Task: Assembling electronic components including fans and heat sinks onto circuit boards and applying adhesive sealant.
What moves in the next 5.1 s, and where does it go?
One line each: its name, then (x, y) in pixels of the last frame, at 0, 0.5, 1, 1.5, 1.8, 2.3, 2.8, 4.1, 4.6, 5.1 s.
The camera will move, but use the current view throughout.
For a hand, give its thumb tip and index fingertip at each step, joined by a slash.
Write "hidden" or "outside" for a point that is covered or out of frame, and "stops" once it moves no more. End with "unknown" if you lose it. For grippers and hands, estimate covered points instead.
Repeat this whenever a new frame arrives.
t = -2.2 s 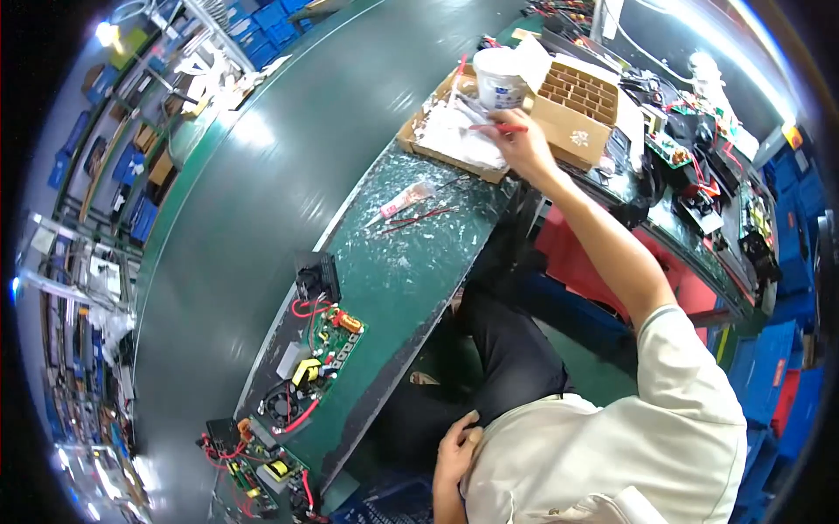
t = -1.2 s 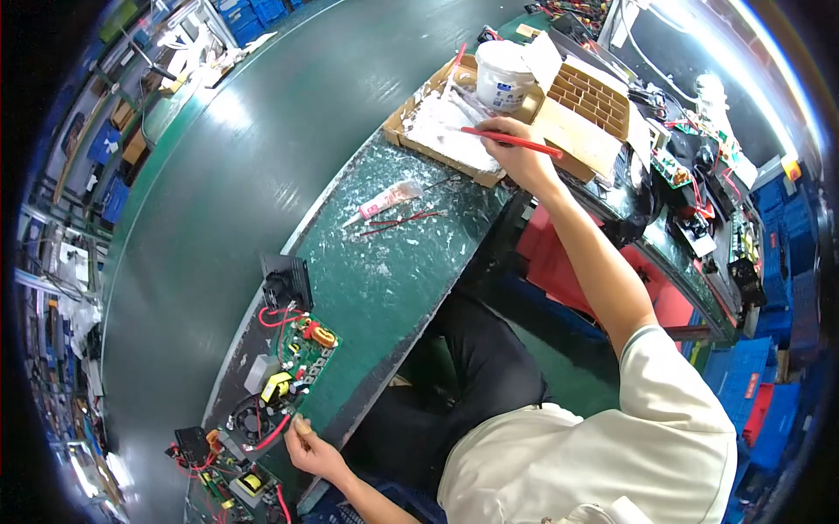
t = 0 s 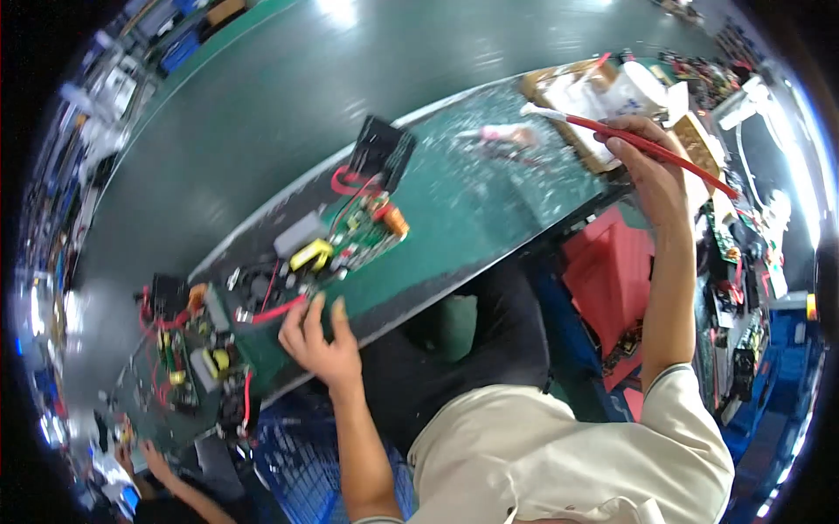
red-handled brush: (629, 140) (482, 190) (463, 198) (425, 225) (491, 138) (486, 201) (484, 202) (428, 240) (542, 138) (605, 176)
left hand: (336, 305)/(317, 299) (378, 277)/(321, 246) (379, 276)/(325, 246) (380, 276)/(326, 248) (379, 279)/(325, 249) (379, 278)/(323, 248) (380, 279)/(323, 248) (381, 281)/(326, 251) (379, 275)/(323, 243) (255, 294)/(202, 280)
right hand: (605, 142)/(600, 128) (409, 242)/(408, 226) (387, 245)/(385, 232) (366, 266)/(357, 252) (424, 169)/(420, 152) (425, 238)/(412, 223) (419, 236)/(406, 224) (376, 270)/(357, 269) (448, 144)/(430, 121) (602, 145)/(600, 128)

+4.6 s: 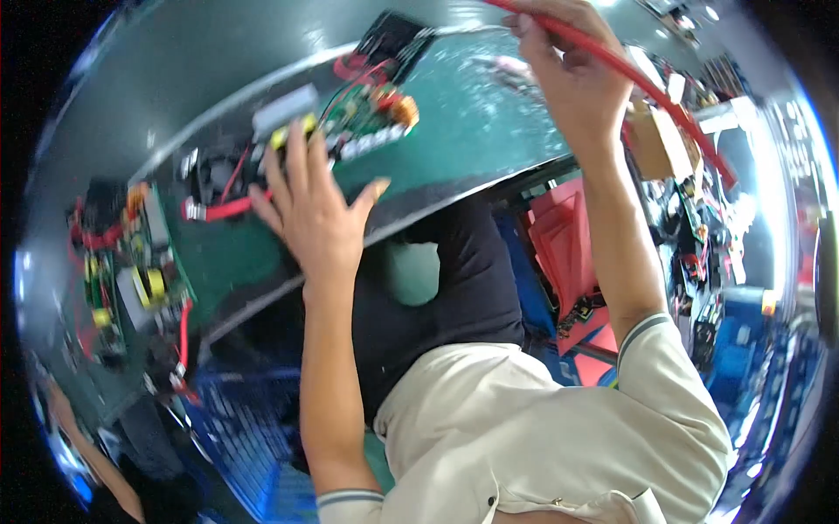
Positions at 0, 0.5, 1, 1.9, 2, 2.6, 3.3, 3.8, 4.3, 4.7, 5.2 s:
red-handled brush: (610, 59) (596, 140) (593, 124) stops
green circuit board with fan and black end panels: (319, 128) (319, 128) (275, 60) (127, 89) stops
green circuit board with fan and black end panels: (152, 272) (152, 272) (152, 272) (152, 272) (152, 272) (172, 269) (260, 219) (325, 191) (312, 198) stops
left hand: (368, 188)/(316, 139) (215, 202)/(153, 185) (173, 77)/(157, 83) (155, 368)/(122, 355) (158, 380)/(124, 383) (191, 369)/(177, 378) (175, 328)/(164, 303) (192, 197)/(190, 178) (391, 345)/(406, 333) (381, 288)/(365, 263) (197, 221)/(154, 214)
right hand: (510, 44)/(507, 17) (597, 113)/(597, 98) (506, 140)/(491, 118) (368, 146)/(356, 119) (303, 153)/(286, 118) (98, 215)/(107, 182) (362, 37)/(359, 32) (482, 173)/(471, 146) (477, 177)/(462, 159) (472, 167)/(460, 153) (466, 175)/(457, 152)

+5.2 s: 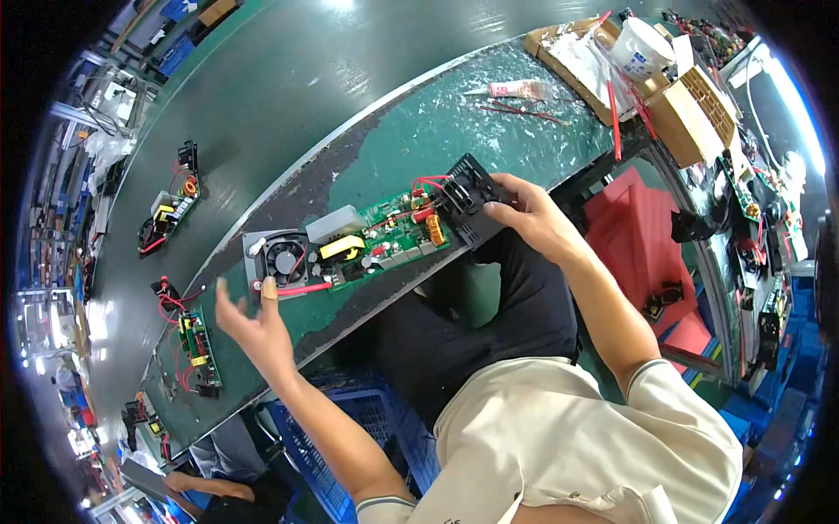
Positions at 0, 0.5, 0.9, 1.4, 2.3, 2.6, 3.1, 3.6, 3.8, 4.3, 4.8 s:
green circuit board with fan and black end panels: (361, 244) (370, 226) (379, 228) (389, 215) (408, 225) (408, 225) (408, 225) (389, 210) stops
white and pink sealant tube: (515, 89) (515, 89) (515, 89) (515, 89) (516, 96) (479, 94) (448, 117) (421, 155) (411, 159) (405, 162) (405, 161)
left hand: (266, 282)/(230, 278) (283, 218)/(265, 180) (307, 198)/(297, 162) (305, 239)/(284, 218) (296, 187)/(267, 155) (425, 144)/(401, 83) (416, 135)/(407, 92) (334, 194)/(322, 162) (335, 190)/(323, 171) unknown
right hand: (487, 208)/(478, 184) (498, 293)/(495, 250) (493, 353)/(478, 312) (519, 288)/(500, 283) (547, 93)/(555, 83) (511, 82)/(514, 81) (467, 89)/(444, 100) (425, 139)/(407, 148) (418, 147)/(403, 153) (409, 157)/(395, 159) (408, 158)/(396, 157)

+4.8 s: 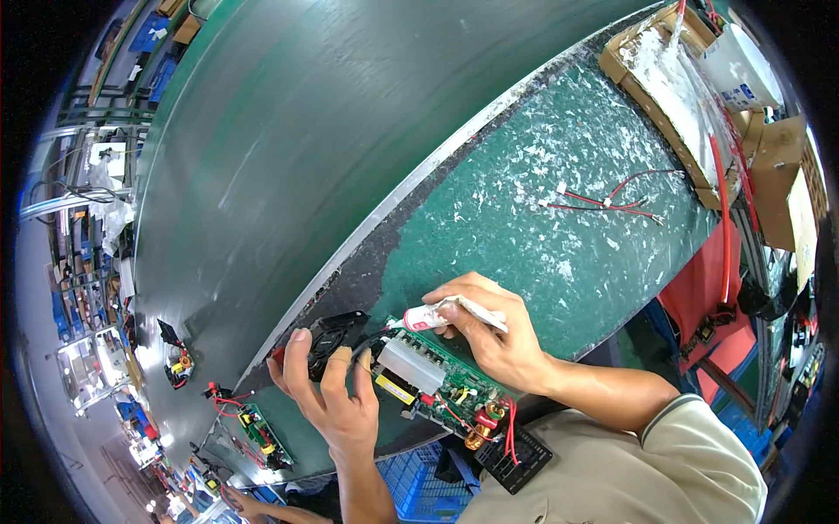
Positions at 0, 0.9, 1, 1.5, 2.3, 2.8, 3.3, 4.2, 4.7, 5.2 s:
green circuit board with fan and black end panels: (426, 381) (424, 384) (429, 381) (432, 409) (395, 432) (184, 320) hidden hidden hidden hidden
white and pink sealant tube: (443, 313) (441, 315) (448, 309) (581, 104) stops
left hand: (362, 355)/(339, 352) (359, 355)/(339, 349) (362, 353)/(337, 342) (333, 343)/(306, 298) (332, 345)/(314, 315) (218, 296)/(207, 285) (337, 351)/(322, 335) unknown
right hand: (447, 308)/(430, 302) (447, 310)/(430, 301) (458, 303)/(441, 295) (628, 180)/(645, 139) (553, 423)/(551, 380) (203, 201)/(199, 168) (680, 458)/(680, 452) (732, 394)/(728, 390) (654, 461)/(650, 460) (701, 430)/(697, 425)

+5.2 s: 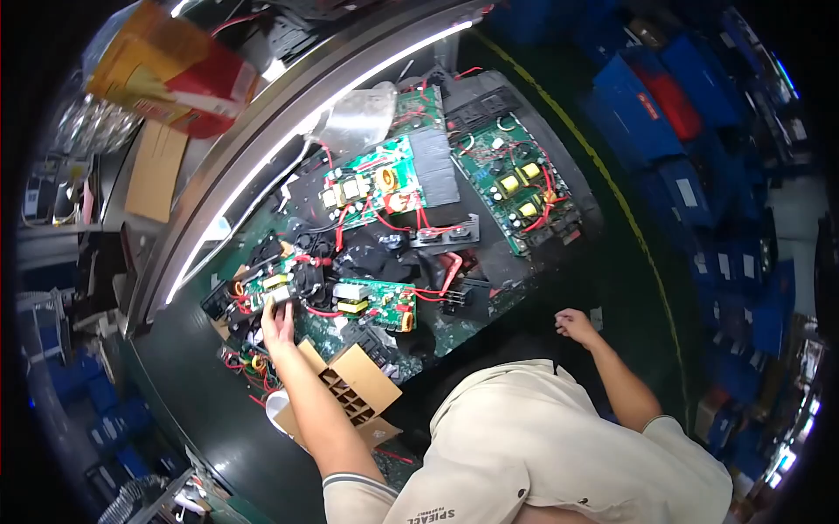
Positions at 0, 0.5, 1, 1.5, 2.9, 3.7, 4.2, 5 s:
circuit board with fan in metal housing: (271, 288) (237, 315) (232, 429) outside (413, 506) (425, 523) outside (444, 510)
left hand: (269, 297)/(271, 293) (239, 323)/(240, 316) (233, 443)/(233, 429) outside (424, 504)/(420, 496) (443, 514)/(434, 510) (449, 523)/(445, 518) outside
right hand: (558, 319)/(555, 317) (566, 323)/(564, 325) (467, 276)/(462, 267) (440, 296)/(435, 280) (470, 416)/(466, 404) (427, 476)/(420, 471) (446, 497)/(441, 495) (442, 489)/(436, 485)

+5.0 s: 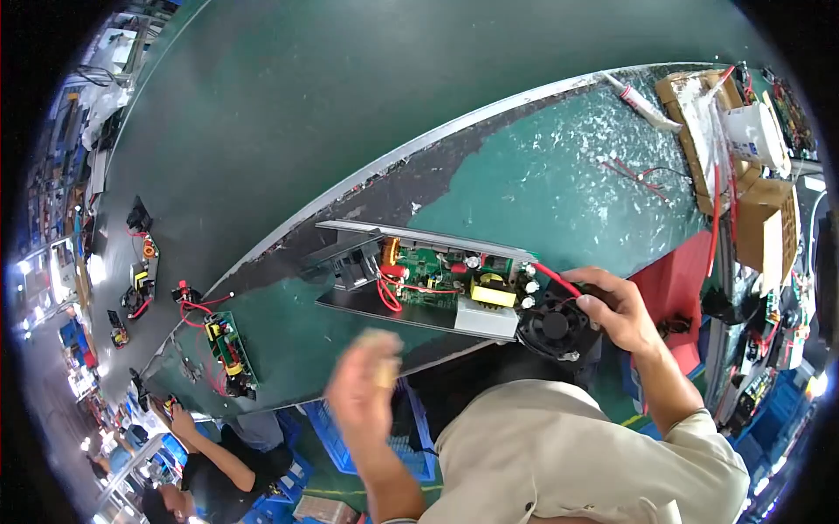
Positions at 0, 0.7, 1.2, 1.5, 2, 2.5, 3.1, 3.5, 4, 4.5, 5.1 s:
left hand: (389, 362)/(367, 330) (333, 292)/(326, 270) (340, 321)/(314, 299) (337, 302)/(301, 278) (340, 299)/(300, 279) (433, 306)/(402, 273) (452, 366)/(443, 343) (427, 338)/(418, 307) (470, 336)/(457, 292) (469, 325)/(454, 281) (470, 321)/(443, 268)
right hand: (581, 300)/(566, 278) (593, 303)/(585, 268) (576, 309)/(580, 268) (575, 309)/(576, 270) (572, 311)/(577, 271) (541, 361)/(545, 313) (524, 372)/(521, 356) (497, 308)/(495, 273) (552, 259)/(553, 233) (476, 287)/(476, 276) (479, 319)/(485, 315)

